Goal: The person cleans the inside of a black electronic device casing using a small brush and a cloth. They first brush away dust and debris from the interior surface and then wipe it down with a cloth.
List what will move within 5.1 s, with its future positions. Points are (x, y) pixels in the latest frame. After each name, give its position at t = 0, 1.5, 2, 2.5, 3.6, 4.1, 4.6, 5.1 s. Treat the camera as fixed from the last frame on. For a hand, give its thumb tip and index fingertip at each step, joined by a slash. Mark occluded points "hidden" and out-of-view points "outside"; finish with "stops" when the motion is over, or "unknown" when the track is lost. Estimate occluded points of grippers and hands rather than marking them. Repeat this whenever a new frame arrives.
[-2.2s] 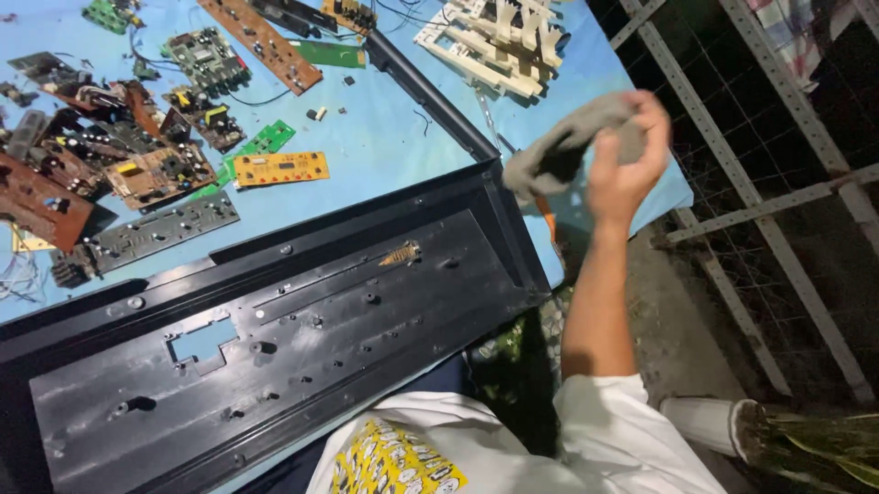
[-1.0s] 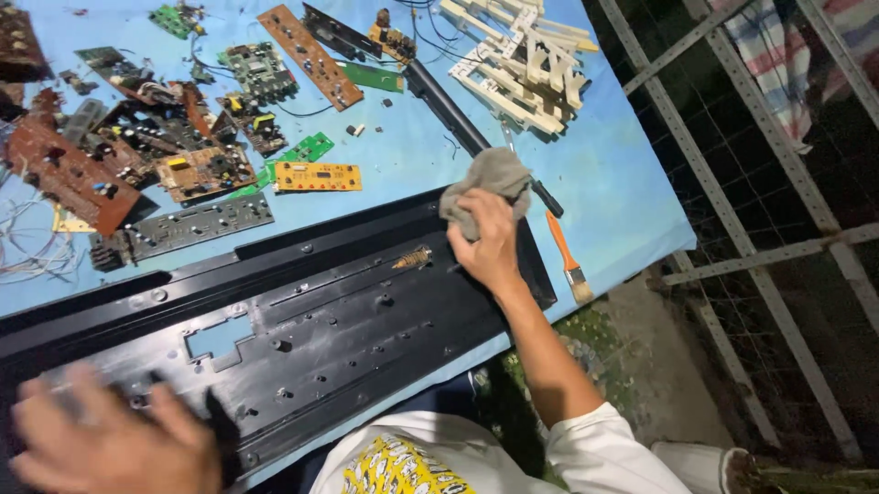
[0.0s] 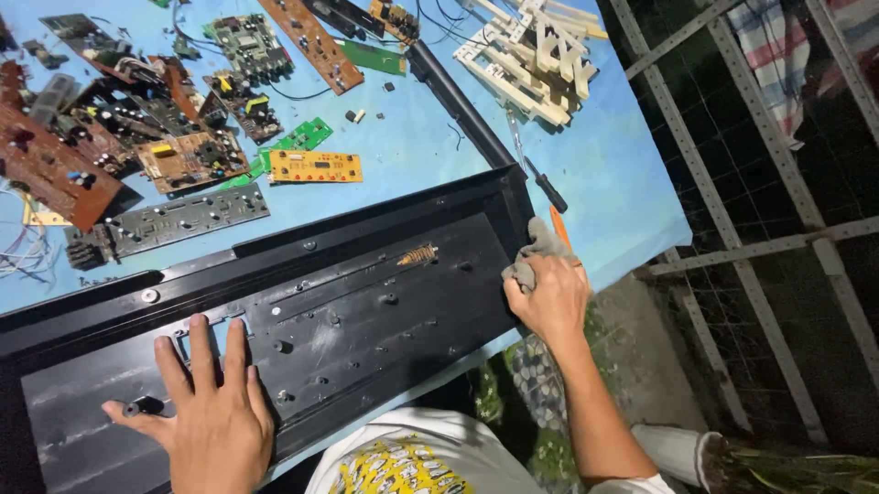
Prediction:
gray cleaning cloth: (536, 252) (516, 297) (457, 316) (430, 338) (444, 338) (350, 401) (366, 376) (315, 378)
black plastic keyboard casing: (277, 340) (277, 340) (296, 324) (292, 331) (280, 331) (277, 334) (263, 334) (258, 332)
left hand: (255, 379)/(238, 329) (243, 378)/(211, 332) outside outside outside outside outside outside
right hand: (514, 273)/(530, 257) (502, 332)/(505, 308) (449, 356)/(450, 336) (383, 385)/(391, 351) (432, 376)/(416, 354) (355, 407)/(331, 383) (324, 410)/(302, 391) (267, 430)/(234, 417)

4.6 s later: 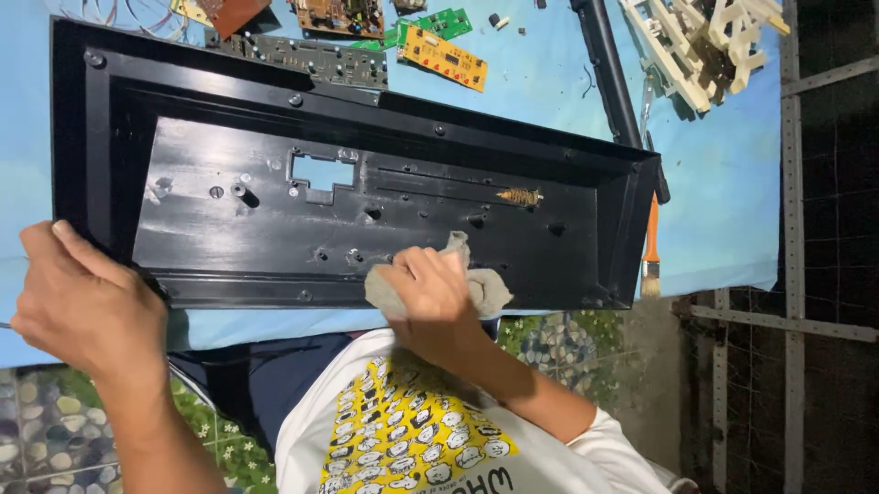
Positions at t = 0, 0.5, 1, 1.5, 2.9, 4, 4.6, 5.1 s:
gray cleaning cloth: (442, 279) (395, 264) (397, 262) (385, 239) (56, 179) (112, 116) (141, 114) (132, 75)
black plastic keyboard casing: (374, 200) (372, 197) (379, 201) (393, 176) (394, 213) (397, 211) (393, 198) (394, 199)
left hand: (54, 228)/(68, 242) (64, 230)/(73, 244) (67, 206)/(67, 222) (76, 164)/(86, 174) outside outside outside outside
right hand: (394, 296)/(384, 269) (340, 294)/(318, 269) (330, 293)/(319, 274) (302, 270)/(296, 253) (106, 183)/(47, 137) (35, 69)/(4, 48) (72, 22)/outside outside

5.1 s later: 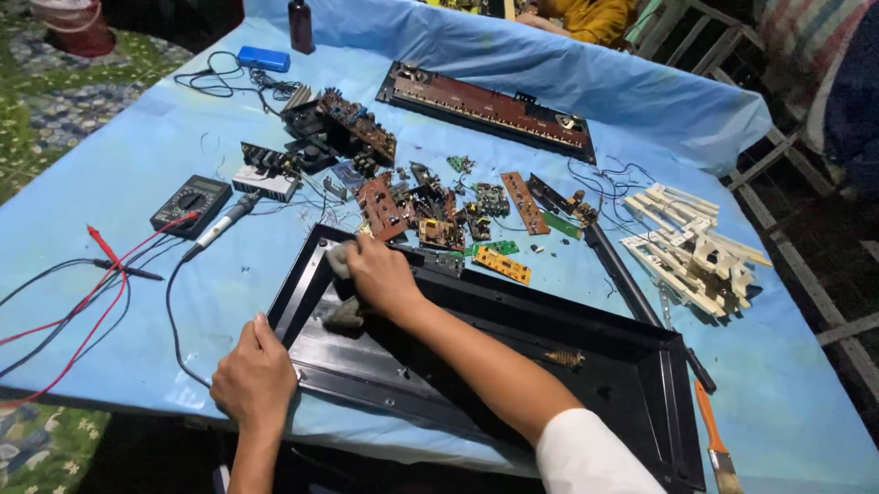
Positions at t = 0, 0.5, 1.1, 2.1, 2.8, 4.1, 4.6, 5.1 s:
gray cleaning cloth: (343, 295) (372, 309) (382, 317) (363, 323) (364, 331) (365, 323) (362, 330) (363, 333)
left hand: (260, 323)/(263, 336) (263, 325)/(265, 339) (263, 326)/(265, 341) (285, 300)/(271, 315) (287, 303)/(270, 320) (286, 309)/(271, 324) stops
right hand: (360, 258)/(359, 250) (361, 264)/(357, 253) (375, 272)/(368, 258) (332, 276)/(339, 272) (333, 283)/(335, 277) (332, 266)/(340, 267) (335, 280)/(337, 272) (332, 297)/(342, 289)

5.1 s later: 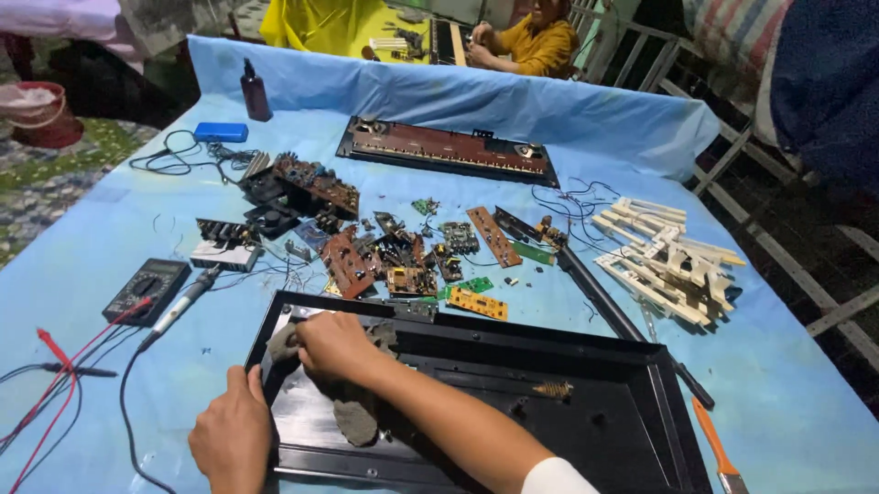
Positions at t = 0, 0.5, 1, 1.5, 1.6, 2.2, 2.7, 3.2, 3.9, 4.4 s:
gray cleaning cloth: (341, 387) (341, 364) (343, 388) (333, 364) (337, 386) (354, 386) (351, 391) stops
right hand: (302, 356)/(312, 345) (330, 198)/(325, 149) (306, 366)/(302, 348) (315, 266)/(309, 232) (299, 341)/(284, 315) (299, 337)/(299, 335) (294, 335)/(296, 331) (294, 343)/(297, 338) (295, 334)/(297, 330) (305, 351)/(305, 345)

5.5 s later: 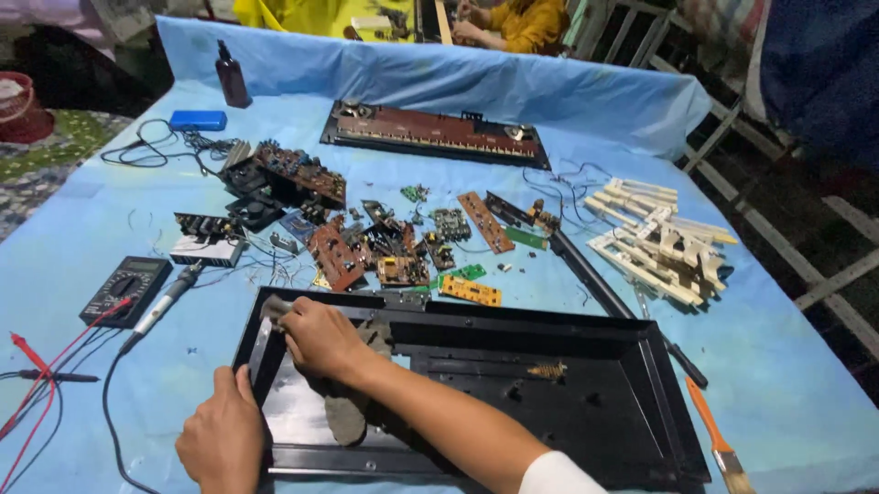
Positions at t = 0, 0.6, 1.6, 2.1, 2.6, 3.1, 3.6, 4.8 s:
right hand: (290, 333)/(291, 326) (299, 339)/(303, 337) (304, 351)/(302, 343) (301, 344)/(294, 334) (304, 344)/(289, 334) (295, 343)/(297, 339) (337, 341)/(345, 341) (301, 308)/(295, 296)

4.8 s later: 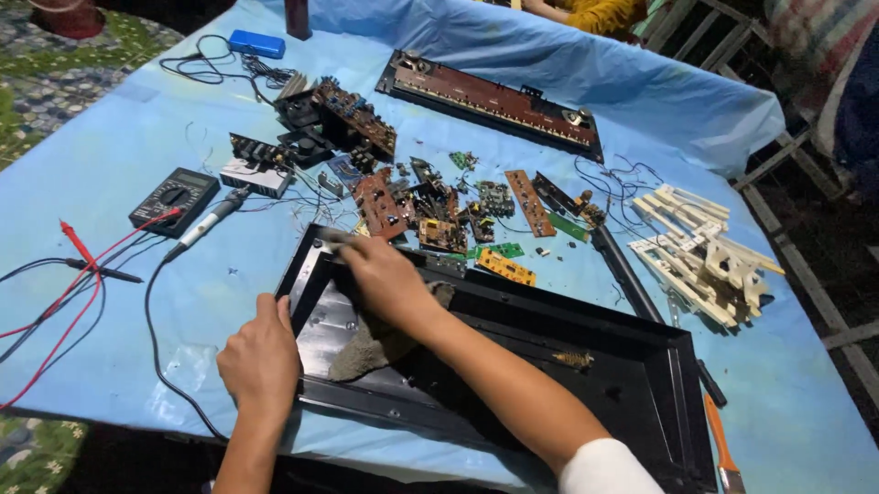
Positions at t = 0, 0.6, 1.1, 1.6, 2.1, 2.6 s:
gray cleaning cloth: (378, 332) (382, 330) (379, 337) (410, 333) (425, 323) (423, 325)
black plastic keyboard casing: (486, 350) (487, 349) (492, 345) (484, 347) (483, 345) (458, 350)
right hand: (349, 251)/(342, 239) (395, 271)/(392, 263) (364, 283)/(363, 289) (423, 282)/(420, 276) (471, 294)/(474, 282) (455, 290)/(451, 278)

